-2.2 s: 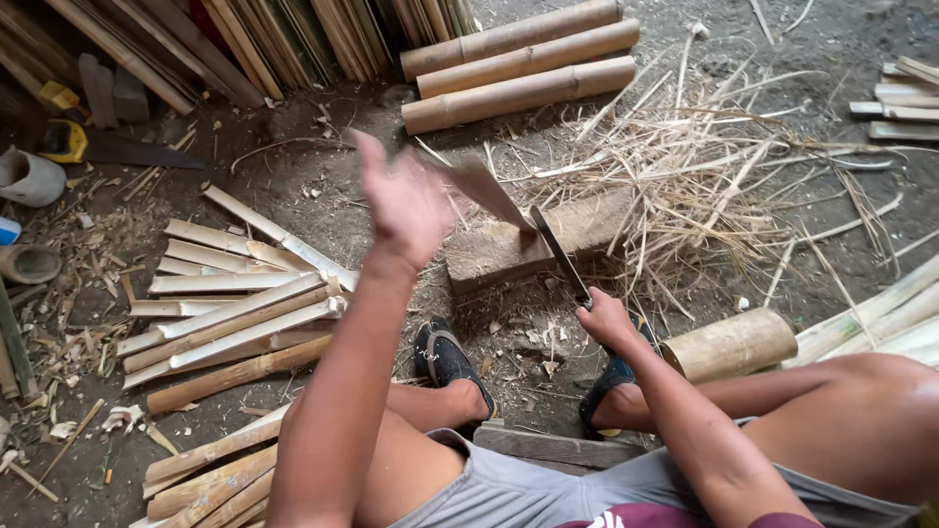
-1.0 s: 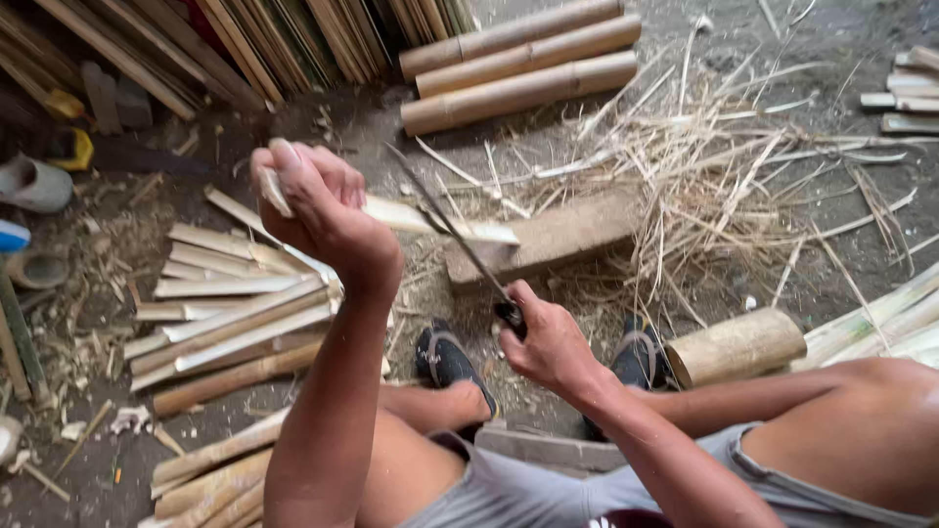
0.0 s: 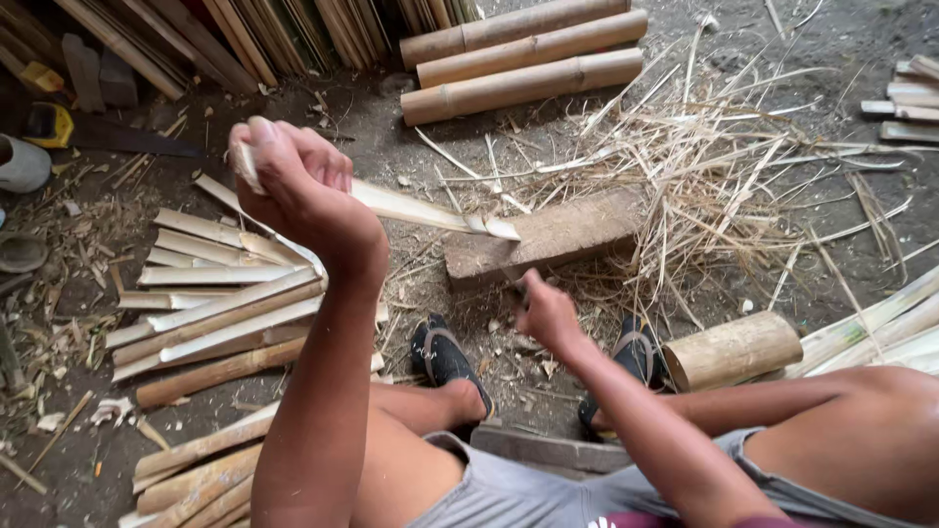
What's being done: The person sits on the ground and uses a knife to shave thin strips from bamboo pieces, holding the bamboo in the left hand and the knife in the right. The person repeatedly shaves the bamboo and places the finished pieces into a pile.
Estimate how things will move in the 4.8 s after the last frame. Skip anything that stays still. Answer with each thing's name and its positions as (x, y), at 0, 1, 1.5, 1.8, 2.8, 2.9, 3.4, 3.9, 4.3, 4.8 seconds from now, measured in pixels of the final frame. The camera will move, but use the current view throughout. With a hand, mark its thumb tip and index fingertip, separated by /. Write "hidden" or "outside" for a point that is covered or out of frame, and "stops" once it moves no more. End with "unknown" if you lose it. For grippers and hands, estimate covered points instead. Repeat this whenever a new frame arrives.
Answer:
long knife with black handle: (506, 267) (521, 233) (531, 249) (467, 209) (532, 242) (495, 216) (552, 247) (498, 218) (524, 230) (503, 196)
split bamboo slat, pale inside: (381, 201) (364, 183) (375, 185) (386, 184) (380, 189) (375, 173) (371, 164) (408, 143) (396, 131) (418, 138)
left hand: (246, 122)/(294, 159) (230, 123)/(286, 171) (242, 126)/(311, 125) (297, 120)/(346, 170) (312, 109)/(325, 159) (310, 105)/(323, 158) (301, 97)/(318, 127) (390, 100)/(380, 92) (378, 82)/(374, 73) (408, 81)/(395, 86)
right hand: (515, 295)/(523, 290) (529, 284)/(541, 268) (551, 288)/(560, 275) (517, 305)/(523, 295) (557, 300)/(556, 283) (533, 305)/(538, 292) (571, 310)/(578, 303) (530, 305)/(532, 299) (557, 299)/(562, 280) (530, 287)/(533, 275)

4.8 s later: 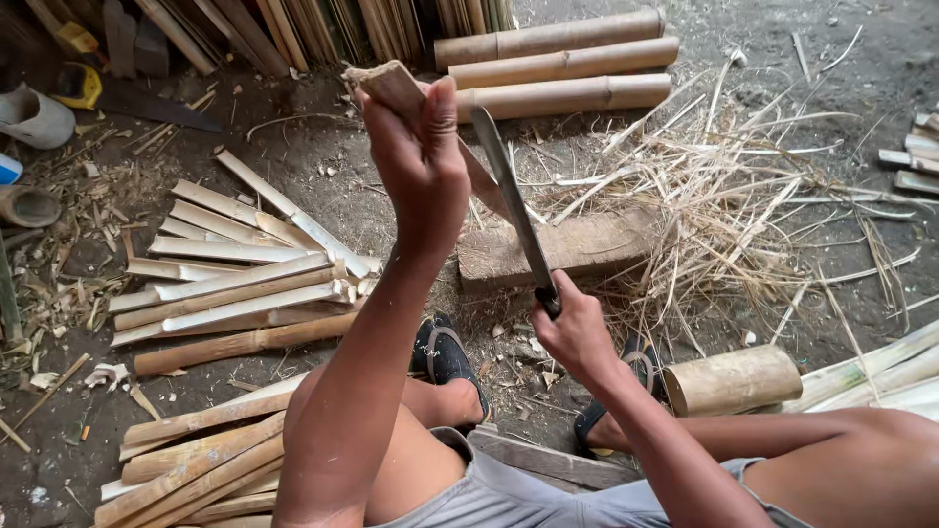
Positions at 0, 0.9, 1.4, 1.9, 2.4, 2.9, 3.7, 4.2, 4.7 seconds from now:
long knife with black handle: (516, 210) (560, 256) (514, 195) (374, 293) (323, 292) (380, 180) (560, 180) (554, 119) (509, 145)
split bamboo slat, pale inside: (448, 147) (405, 151) (394, 148) (289, 348) (249, 404) stops
split bamboo slat with brown skin: (246, 342) (246, 342) (246, 342) (246, 342) (246, 342) (138, 242) (552, 100) (502, 127) (484, 125)
left hand: (439, 94)/(424, 98) (380, 91)/(366, 96) (388, 113)/(402, 130) (348, 348)/(340, 354) (338, 335)/(317, 317) (370, 254)/(367, 245) (502, 49)/(488, 29) (441, 63)/(445, 42) (426, 92)/(420, 71)
right hand: (537, 300)/(541, 288) (571, 309)/(580, 300) (547, 267)/(551, 259) (433, 319)/(436, 307) (374, 318)/(385, 309) (423, 258)/(429, 255) (579, 274)/(586, 268) (578, 269)/(590, 254) (549, 273)/(562, 268)

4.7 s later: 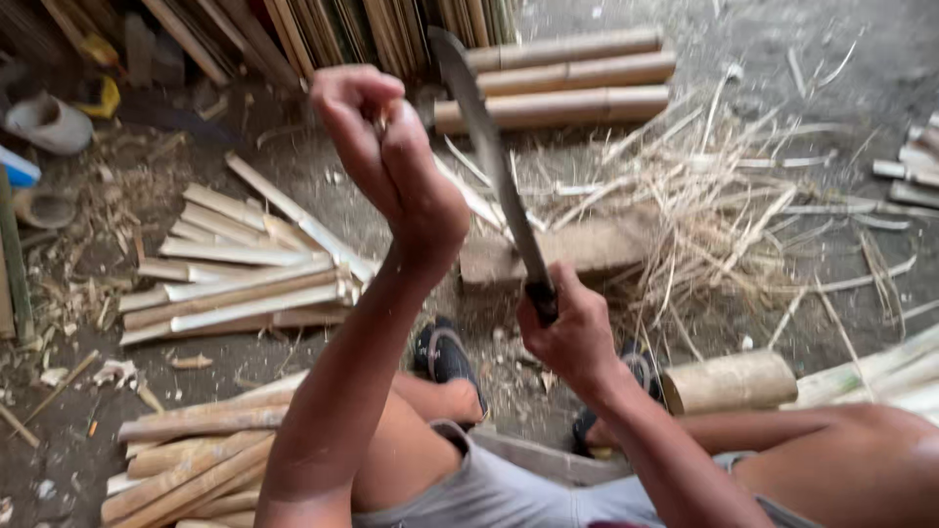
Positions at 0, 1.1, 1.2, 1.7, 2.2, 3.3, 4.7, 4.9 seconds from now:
long knife with black handle: (496, 173) (461, 205) (493, 215) (474, 218) (416, 182) (528, 264) (445, 222) (490, 224)
split bamboo slat with brown skin: (445, 173) (467, 217) (467, 218) (451, 212) (450, 205) (416, 198) (456, 240) (453, 228)
left hand: (402, 129)/(395, 110) (443, 195)/(424, 178) (431, 189)/(413, 177) (406, 181)/(383, 178) (398, 176)/(372, 172) (312, 132)/(292, 118) (423, 223)/(391, 209) (410, 221)/(379, 210)
right hand: (533, 302)/(546, 297) (535, 333)/(546, 324) (529, 332)/(538, 325) (522, 332)/(534, 317) (514, 319)/(525, 305) (540, 308)/(550, 298) (522, 323)/(536, 312) (530, 318)/(539, 297)

